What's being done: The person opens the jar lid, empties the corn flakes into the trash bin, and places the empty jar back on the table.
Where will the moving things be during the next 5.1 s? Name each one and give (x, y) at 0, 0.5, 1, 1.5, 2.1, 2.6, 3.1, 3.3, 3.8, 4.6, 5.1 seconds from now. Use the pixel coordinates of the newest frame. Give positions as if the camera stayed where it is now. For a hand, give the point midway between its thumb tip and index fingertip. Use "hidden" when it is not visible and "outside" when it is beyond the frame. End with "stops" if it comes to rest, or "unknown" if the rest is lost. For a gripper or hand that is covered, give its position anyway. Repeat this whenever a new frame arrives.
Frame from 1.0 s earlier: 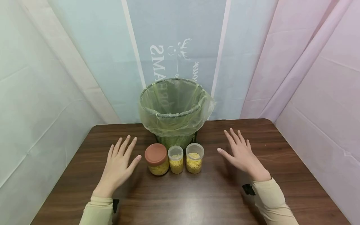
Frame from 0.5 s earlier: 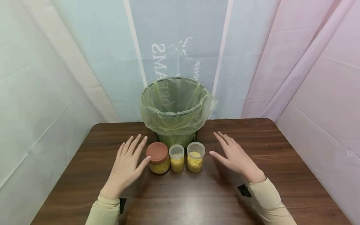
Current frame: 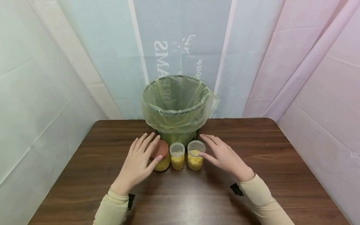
clear round jar lid: (196, 148) (196, 148) (197, 148) (202, 149) (210, 146) (214, 146) (213, 146) (213, 146) (212, 144) stops
left hand: (163, 147) (172, 150) (180, 153) (186, 154) (193, 154) (198, 156) (199, 158) (198, 158) (198, 158) (196, 154) (196, 154)
right hand: (203, 146) (197, 149) (198, 150) (203, 150) (210, 147) (213, 146) (213, 147) (214, 147) (213, 142) (210, 136) (211, 136)

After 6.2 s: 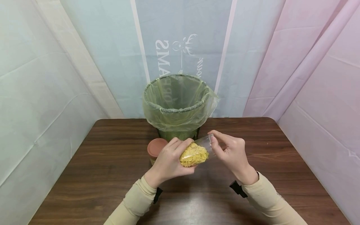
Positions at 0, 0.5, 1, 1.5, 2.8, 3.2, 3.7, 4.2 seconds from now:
left hand: (197, 155) (198, 157) (198, 160) (201, 163) (197, 154) (198, 156) (200, 161) (201, 164)
right hand: (214, 136) (215, 137) (214, 140) (217, 144) (212, 134) (212, 137) (215, 143) (217, 144)

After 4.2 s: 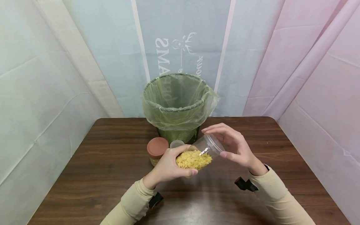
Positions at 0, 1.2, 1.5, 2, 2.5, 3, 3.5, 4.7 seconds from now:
clear plastic jar of corn flakes: (198, 154) (195, 147) (196, 149) (199, 154) (196, 151) (195, 148) (196, 151) (197, 151)
clear round jar lid: (214, 144) (209, 136) (211, 138) (217, 145) (212, 139) (211, 136) (212, 140) (219, 135)
left hand: (200, 163) (197, 153) (198, 155) (201, 162) (199, 157) (198, 154) (198, 157) (199, 160)
right hand: (216, 143) (209, 133) (211, 135) (216, 143) (214, 134) (210, 133) (212, 138) (218, 135)

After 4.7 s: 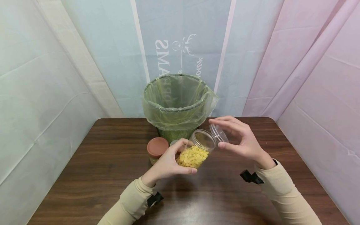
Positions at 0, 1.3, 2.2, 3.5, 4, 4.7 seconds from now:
clear plastic jar of corn flakes: (196, 151) (166, 140) (154, 138) (146, 138) stops
clear round jar lid: (219, 134) (225, 129) (229, 126) (231, 125) stops
left hand: (198, 160) (172, 147) (160, 144) (152, 143) stops
right hand: (218, 134) (225, 129) (228, 125) (231, 124) stops

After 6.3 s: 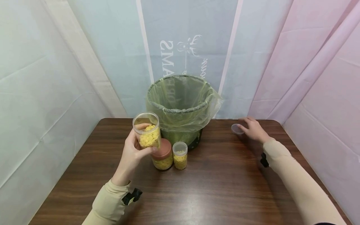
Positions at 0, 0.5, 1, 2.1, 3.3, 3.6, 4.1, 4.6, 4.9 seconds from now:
clear plastic jar of corn flakes: (148, 132) (147, 131) (148, 128) (146, 121) (145, 110) (146, 103) (151, 96) (153, 94) (154, 94)
left hand: (154, 137) (153, 136) (155, 134) (152, 126) (145, 117) (145, 108) (144, 99) (144, 93) (145, 94)
right hand: (243, 122) (245, 119) (241, 113) (218, 99) (212, 99) stops

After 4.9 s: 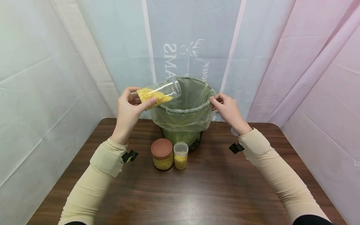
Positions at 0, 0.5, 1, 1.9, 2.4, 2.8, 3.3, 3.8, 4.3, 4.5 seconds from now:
left hand: (150, 94) (152, 93) (152, 91) (152, 90) (151, 88) (150, 87) (151, 85) (152, 84) (151, 82) (150, 81)

